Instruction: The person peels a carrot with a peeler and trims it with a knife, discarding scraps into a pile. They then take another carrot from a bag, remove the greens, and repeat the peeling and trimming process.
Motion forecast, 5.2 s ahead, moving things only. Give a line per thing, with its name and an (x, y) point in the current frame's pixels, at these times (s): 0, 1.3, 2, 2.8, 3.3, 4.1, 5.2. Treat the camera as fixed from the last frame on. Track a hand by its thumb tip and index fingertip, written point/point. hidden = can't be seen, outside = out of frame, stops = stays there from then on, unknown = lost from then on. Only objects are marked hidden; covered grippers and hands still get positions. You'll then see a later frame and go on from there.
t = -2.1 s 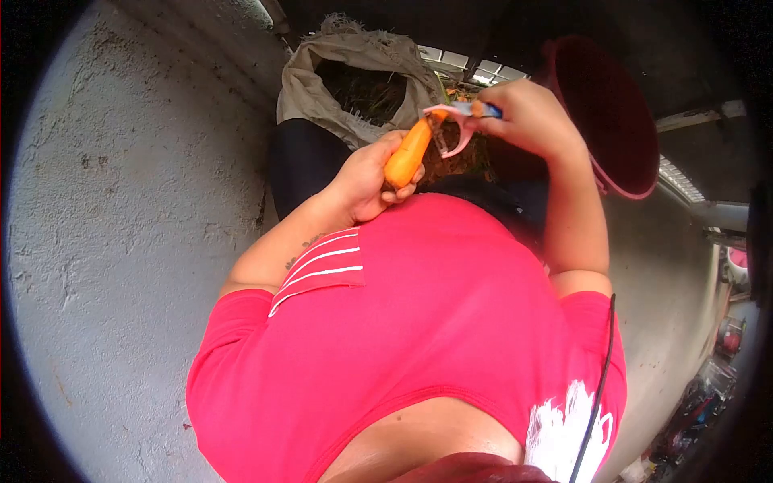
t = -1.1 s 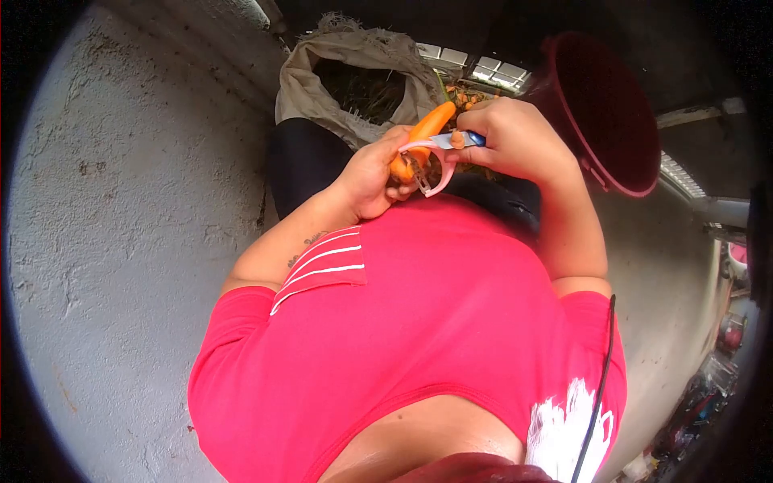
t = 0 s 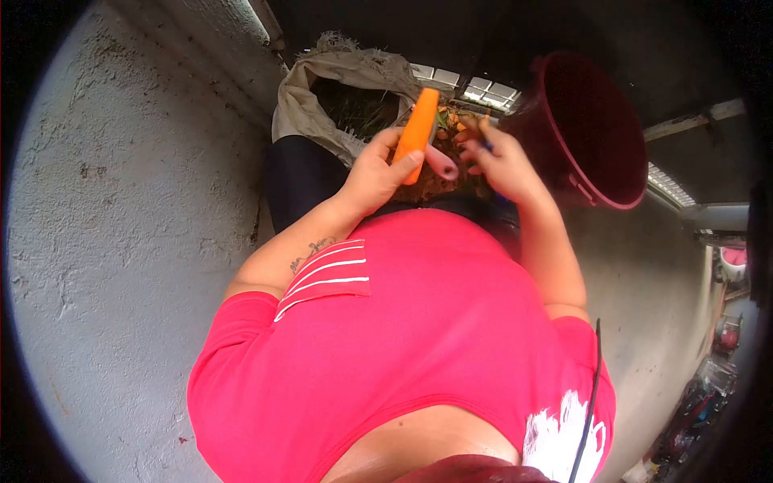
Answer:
slender peeled carrot: (417, 135) (424, 144) (426, 133) (424, 146) (427, 142) (431, 148) (431, 160)
pink Y-shaped peeler: (435, 158) (396, 129) (428, 111) (429, 121) (424, 116) (404, 129) (434, 131)
blue-handled knife: (489, 150) (477, 191) (484, 164) (492, 178) (467, 164) (471, 190) (479, 184)
left hand: (423, 159)/(423, 140) (399, 158)/(404, 156) (379, 114)/(417, 103) (423, 167)/(425, 140) (421, 161)/(425, 129) (407, 162)/(419, 146) (424, 179)/(429, 148)
right hand: (467, 140)/(464, 122) (471, 155)/(449, 133) (450, 155)/(456, 124) (478, 150)/(482, 120) (460, 162)/(449, 129) (460, 169)/(441, 139) (481, 162)/(454, 141)

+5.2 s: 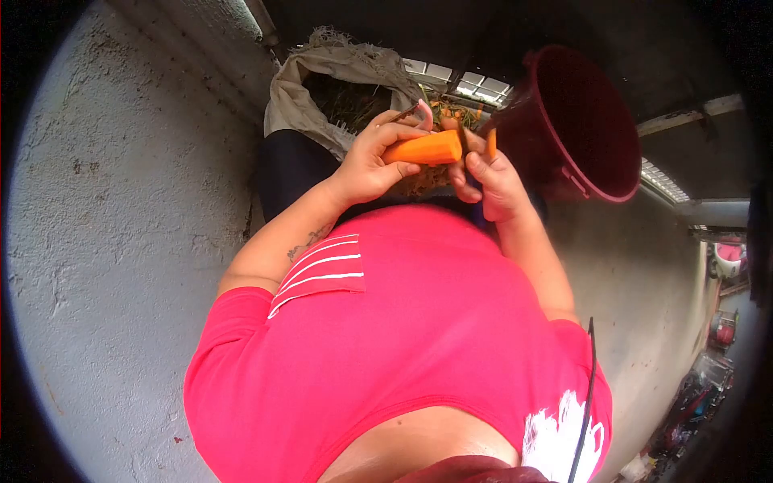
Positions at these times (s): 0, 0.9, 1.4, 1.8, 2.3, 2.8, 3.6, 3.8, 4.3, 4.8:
slender peeled carrot: (423, 150) (453, 150) (597, 109) hidden hidden hidden hidden hidden hidden hidden
pink Y-shaped peeler: (425, 121) (464, 174) (447, 155) (481, 129) (502, 124) (499, 121) (501, 96) (469, 108) (464, 130) (456, 118)
blue-handled knife: (471, 173) (496, 142) (555, 129) (504, 148) (520, 142) (519, 138) (512, 129) (482, 136) (477, 162) (500, 147)
thick tapered carrot: hidden hidden hidden hidden hidden hidden (406, 72) (441, 101) (437, 122) (430, 140)
left hand: (416, 169)/(420, 137) (441, 149)/(452, 153) (439, 159)/(447, 147) (415, 143)/(428, 146) (404, 154)/(402, 149) (388, 148)/(386, 148) (395, 29)/(395, 41) (434, 32)/(430, 49) (413, 86)/(449, 92) (437, 112)/(450, 114)
right hand: (473, 151)/(445, 131) (466, 143)/(464, 116) (541, 120)/(558, 91) (485, 150)/(503, 108) (505, 140)/(521, 110) (505, 138)/(516, 104) (498, 115)/(489, 113) (473, 122)/(465, 134) (475, 145)/(457, 144) (487, 143)/(489, 124)

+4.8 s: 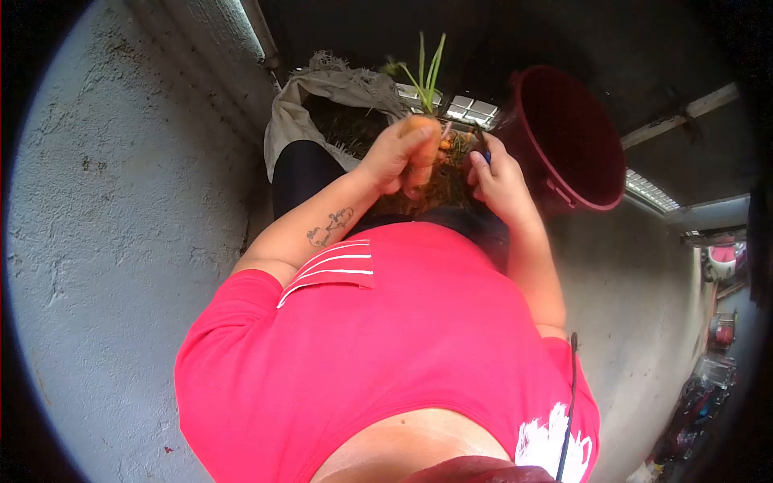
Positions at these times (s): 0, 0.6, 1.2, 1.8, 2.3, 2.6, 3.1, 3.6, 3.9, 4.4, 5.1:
pink Y-shaped peeler: (444, 133) (427, 115) (405, 143) (406, 151) (422, 140) (438, 163) (481, 125) (445, 167) (436, 177) (470, 159) (432, 180)
blue-handled knife: (486, 159) (455, 158) (466, 175) (464, 173) (456, 179) (455, 186) (496, 163) (469, 164) (458, 171) (489, 152) (453, 167)
thick tapered carrot: (422, 153) (427, 143) (411, 113) (422, 124) (419, 113) (432, 129) (402, 116) (417, 152) (426, 160) (416, 172) (425, 159)
left hand: (427, 127)/(439, 130) (440, 160)/(431, 114) (400, 106)/(399, 97) (407, 134)/(412, 103) (390, 109)/(420, 118) (396, 120)/(424, 116) (361, 102)/(388, 104) (407, 132)/(427, 150) (410, 140)/(430, 158) (403, 148)/(417, 167) (405, 144)/(421, 161)
right hand: (473, 156)/(475, 139) (449, 158)/(445, 133) (477, 141)/(458, 145) (482, 138)/(464, 153) (455, 139)/(436, 154) (446, 149)/(430, 152) (483, 145)/(476, 137) (452, 167)/(464, 172) (443, 174)/(463, 176) (472, 155)/(486, 157) (441, 171)/(458, 170)

